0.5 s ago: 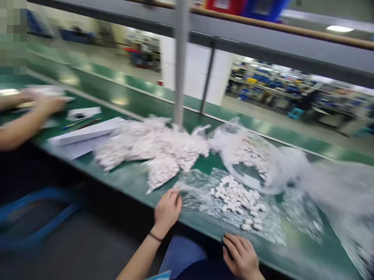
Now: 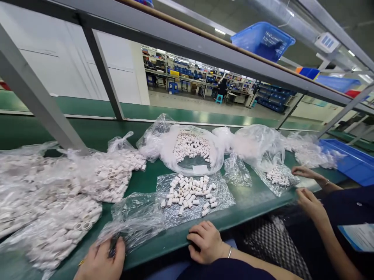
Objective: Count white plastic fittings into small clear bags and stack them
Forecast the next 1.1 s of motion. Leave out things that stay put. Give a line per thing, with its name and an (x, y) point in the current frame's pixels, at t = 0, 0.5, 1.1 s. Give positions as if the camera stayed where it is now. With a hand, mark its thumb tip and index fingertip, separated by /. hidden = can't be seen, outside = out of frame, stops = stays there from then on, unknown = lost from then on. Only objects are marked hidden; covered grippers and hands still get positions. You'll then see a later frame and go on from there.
small empty clear plastic bag: (116, 219) (95, 214) (129, 214)
right hand: (191, 247)/(187, 238) (195, 250)/(190, 247) (210, 174)/(206, 173)

